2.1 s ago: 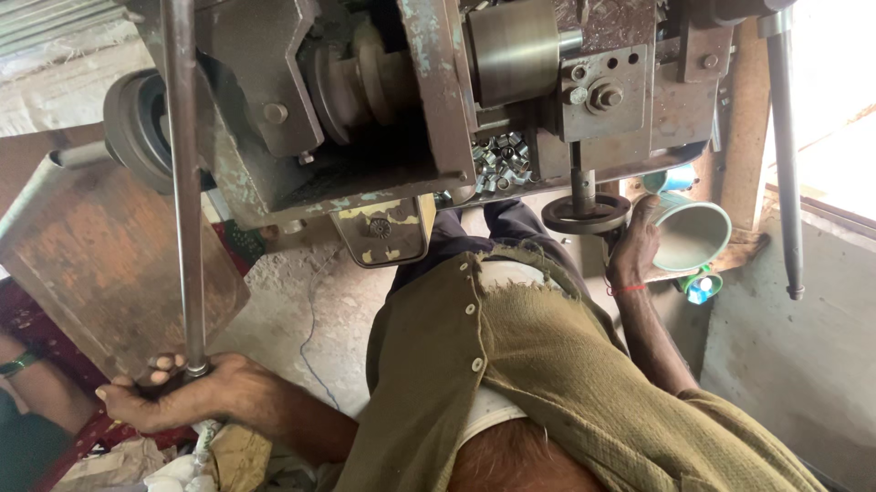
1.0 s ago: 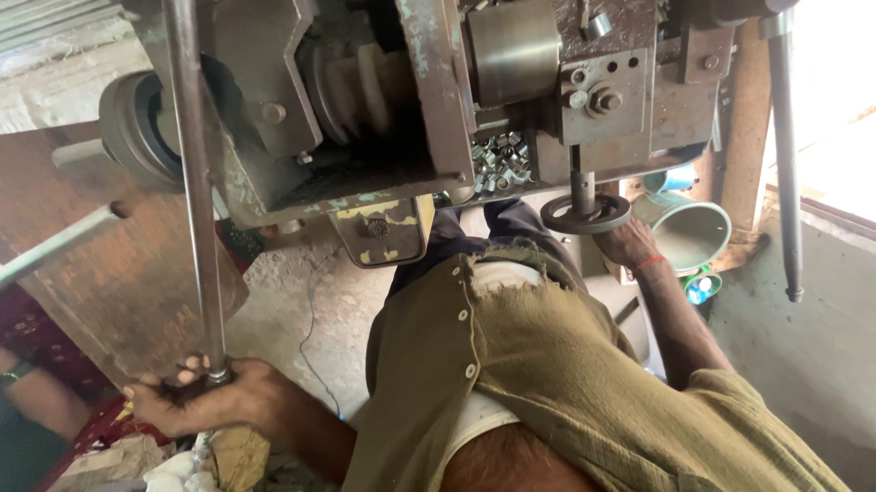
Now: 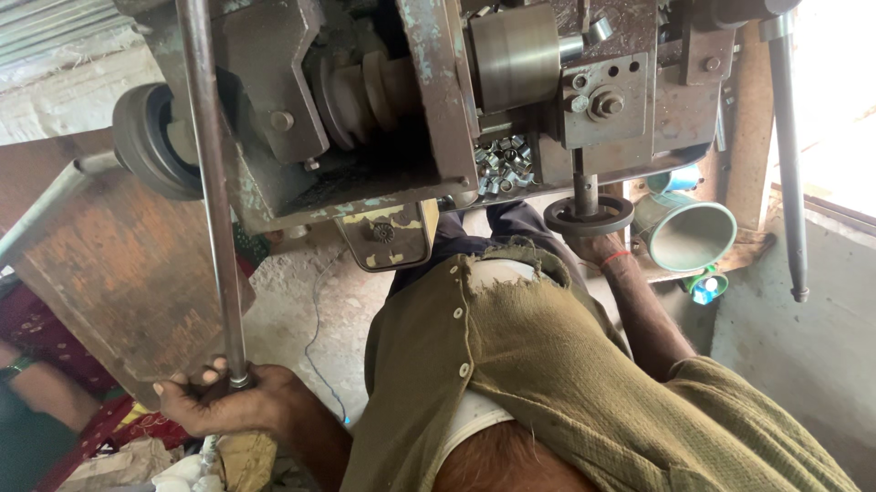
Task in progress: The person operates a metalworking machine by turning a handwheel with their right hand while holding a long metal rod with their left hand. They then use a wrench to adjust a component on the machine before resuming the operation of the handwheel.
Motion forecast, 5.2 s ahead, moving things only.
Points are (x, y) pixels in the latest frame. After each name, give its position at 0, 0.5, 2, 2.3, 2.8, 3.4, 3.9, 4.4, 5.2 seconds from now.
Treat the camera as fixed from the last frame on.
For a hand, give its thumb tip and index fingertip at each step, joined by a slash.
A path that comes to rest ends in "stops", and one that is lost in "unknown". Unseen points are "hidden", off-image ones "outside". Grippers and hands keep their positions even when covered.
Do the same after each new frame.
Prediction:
round metal handwheel: (589, 215) (589, 218) (593, 217) (587, 216) (589, 215) (591, 217) (592, 216) (568, 213) (592, 217)
long steel lever rod: (215, 191) (191, 189) (197, 186) (189, 187) (207, 192) (195, 187) (199, 185) (153, 200) (204, 183)
left hand: (159, 393)/(179, 381) (111, 406)/(139, 396) (120, 399)/(145, 391) (109, 403)/(136, 392) (139, 402)/(160, 389) (110, 407)/(139, 393) (117, 401)/(146, 390) (73, 432)/(108, 416) (119, 410)/(159, 381)
right hand: (564, 224)/(563, 222) (563, 244)/(556, 244) (618, 219)/(602, 246) (595, 220)/(591, 228) (590, 222)/(584, 206) (554, 240)/(551, 240) (665, 210)/(622, 212) (637, 195)/(610, 226) (548, 236)/(552, 245)

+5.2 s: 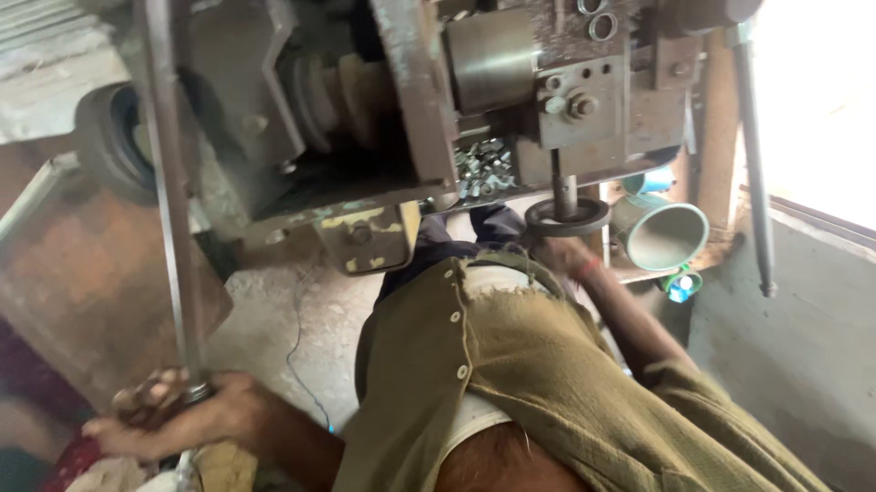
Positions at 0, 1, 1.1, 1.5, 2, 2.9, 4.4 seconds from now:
left hand: (87, 432)/(129, 400) (72, 434)/(104, 409) (73, 433)/(108, 405) (79, 435)/(112, 405) (69, 435)/(109, 410) (114, 436)/(147, 403) (82, 440)/(121, 414)
right hand: (527, 236)/(531, 245) (598, 215)/(575, 229) (628, 208)/(590, 211) (637, 202)/(589, 223) (522, 235)/(527, 232) (533, 226)/(532, 228) (628, 207)/(590, 209)

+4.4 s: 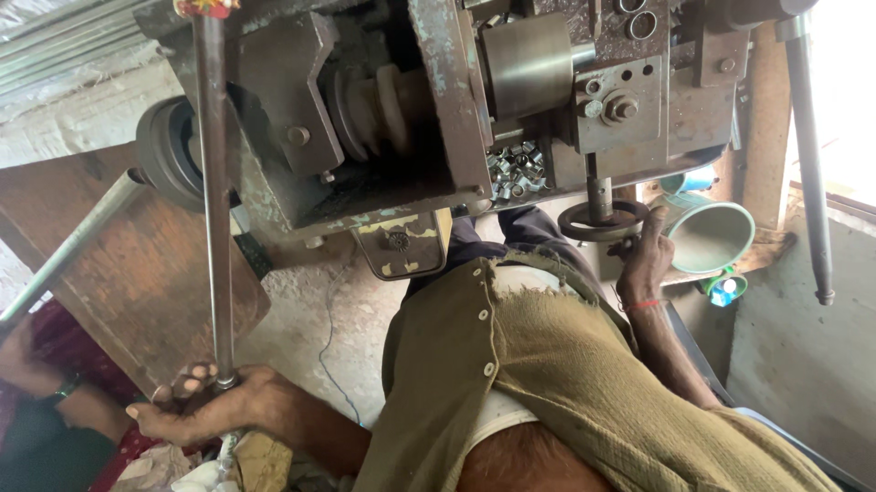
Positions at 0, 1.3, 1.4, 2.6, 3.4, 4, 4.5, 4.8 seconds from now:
left hand: (131, 418)/(165, 396) (137, 414)/(169, 393) (144, 411)/(175, 388) (123, 417)/(155, 393) (127, 417)/(157, 396) (148, 419)/(175, 392) (113, 421)/(146, 399) (119, 419)/(147, 398)
right hand: (665, 213)/(624, 213) (630, 241)/(620, 241) (599, 253)/(586, 253) (658, 208)/(620, 219) (591, 232)/(581, 250) (577, 228)/(580, 227) (610, 230)/(603, 217) (609, 229)/(590, 242)

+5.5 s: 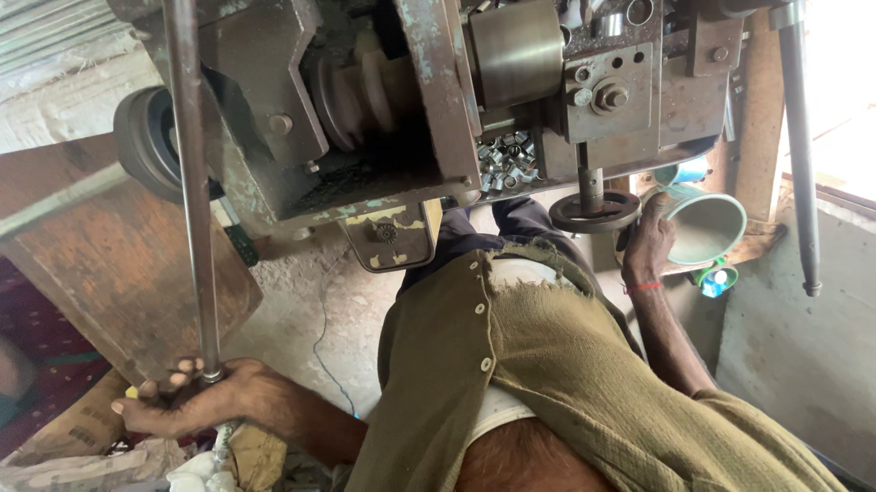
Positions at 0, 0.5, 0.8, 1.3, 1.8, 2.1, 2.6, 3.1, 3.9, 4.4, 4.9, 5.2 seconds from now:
left hand: (118, 413)/(147, 388) (113, 416)/(146, 396) (139, 409)/(163, 387) (119, 406)/(148, 392) (117, 406)/(150, 385) (116, 404)/(155, 381) (123, 407)/(152, 390) (120, 411)/(157, 386) (109, 412)/(142, 392) stops
right hand: (667, 198)/(625, 228) (622, 221)/(613, 212) (570, 224)/(571, 224) (615, 229)/(604, 217) (666, 205)/(622, 213) (679, 200)/(635, 216) (566, 230)/(569, 233) (559, 229)/(545, 216) (567, 236)/(559, 248) (673, 199)/(624, 212) (560, 224)/(562, 228) (621, 234)/(605, 243)

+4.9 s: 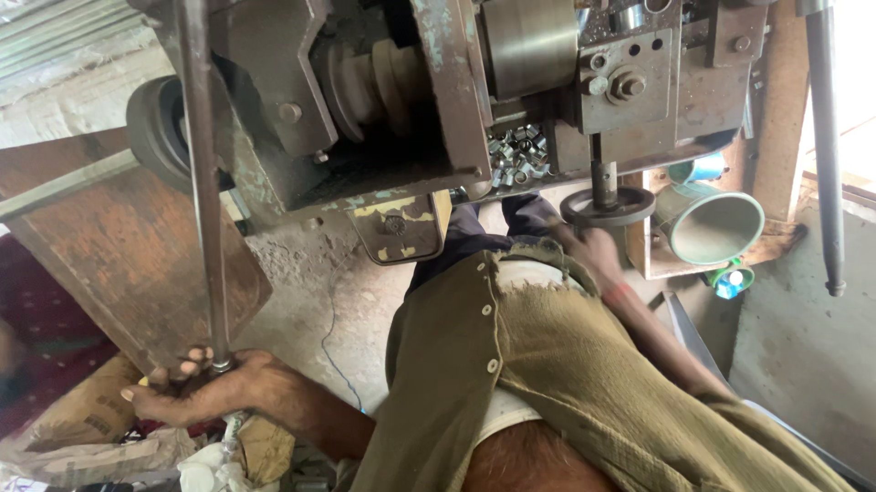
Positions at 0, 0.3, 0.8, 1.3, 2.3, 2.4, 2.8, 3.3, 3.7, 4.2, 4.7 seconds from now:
right hand: (569, 220)/(572, 224) (631, 230)/(615, 239) (581, 225)/(572, 224) (588, 228)/(575, 232) (630, 208)/(611, 233) (573, 215)/(574, 235) (585, 242)/(579, 239) (586, 238)/(575, 244) (587, 230)/(581, 236) (688, 189)/(634, 207) (566, 220)/(568, 222)

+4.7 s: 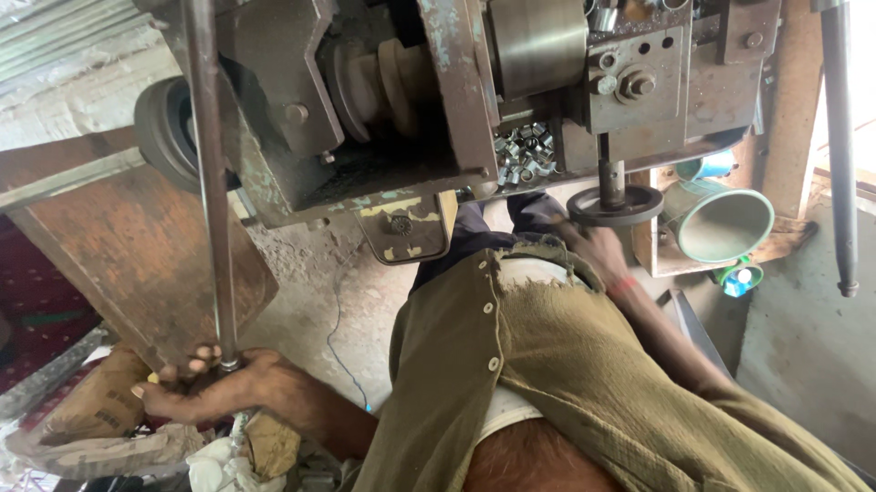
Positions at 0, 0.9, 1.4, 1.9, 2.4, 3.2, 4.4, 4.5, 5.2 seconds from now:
left hand: (137, 396)/(165, 374) (136, 398)/(168, 379) (134, 398)/(168, 378) (135, 400)/(164, 378) (130, 400)/(163, 380) (132, 397)/(164, 377) (141, 392)/(166, 373) (140, 391)/(163, 374) (163, 394)/(184, 373)
right hand: (571, 221)/(574, 223) (584, 230)/(583, 220) (652, 203)/(622, 215) (694, 193)/(643, 220) (596, 211)/(594, 216) (612, 232)/(609, 218) (640, 204)/(631, 233) (588, 223)/(593, 226) (612, 210)/(603, 205)

